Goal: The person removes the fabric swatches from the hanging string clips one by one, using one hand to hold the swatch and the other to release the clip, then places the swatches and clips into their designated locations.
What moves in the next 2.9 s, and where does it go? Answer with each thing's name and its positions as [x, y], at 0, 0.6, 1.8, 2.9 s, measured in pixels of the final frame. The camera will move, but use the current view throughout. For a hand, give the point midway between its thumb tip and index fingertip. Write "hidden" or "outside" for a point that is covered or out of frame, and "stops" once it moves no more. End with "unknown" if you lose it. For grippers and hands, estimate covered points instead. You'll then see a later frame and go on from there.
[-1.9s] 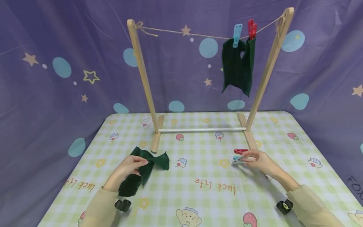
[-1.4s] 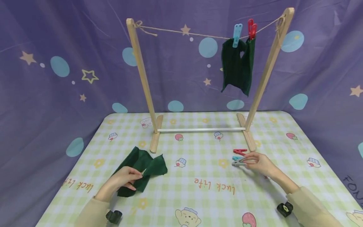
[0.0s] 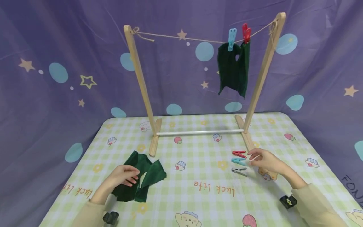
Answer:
left hand: [136, 172] [149, 150] [183, 113] [209, 86]
right hand: [245, 158] [245, 134] [243, 87] [238, 44]

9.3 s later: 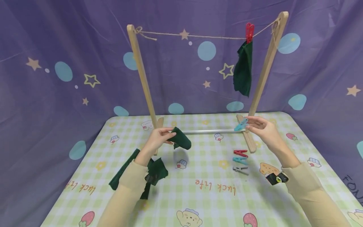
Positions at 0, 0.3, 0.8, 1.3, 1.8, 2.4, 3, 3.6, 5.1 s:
dark green fabric swatch: [181, 139] [180, 145] [178, 155] [171, 167] [168, 173] [166, 178] stops
light blue clothespin: [241, 125] [239, 136] [239, 149] [239, 161] [238, 172] [239, 176] stops
left hand: [171, 131] [171, 138] [169, 150] [164, 164] [158, 177] [152, 190] [151, 194] [150, 174] [196, 106]
right hand: [241, 122] [240, 135] [240, 147] [240, 160] [240, 170] [241, 176] [241, 179] [250, 152] [255, 70]

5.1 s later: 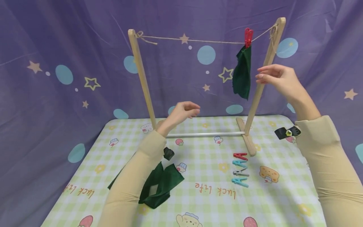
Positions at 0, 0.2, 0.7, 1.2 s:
left hand: [196, 109] [201, 102] [216, 86] [224, 74]
right hand: [254, 74] [255, 65] [256, 46] [253, 32]

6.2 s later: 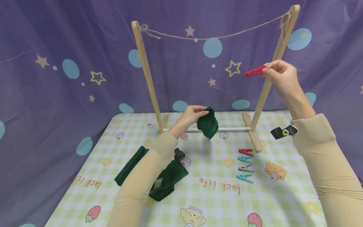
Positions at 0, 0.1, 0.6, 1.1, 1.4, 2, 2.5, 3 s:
dark green fabric swatch: hidden [205, 125] [198, 139] [200, 155] [200, 163] [193, 173] [189, 177] [187, 179]
red clothespin: hidden [254, 78] [248, 108] [246, 130] [244, 135] [244, 139] [243, 142] [244, 144]

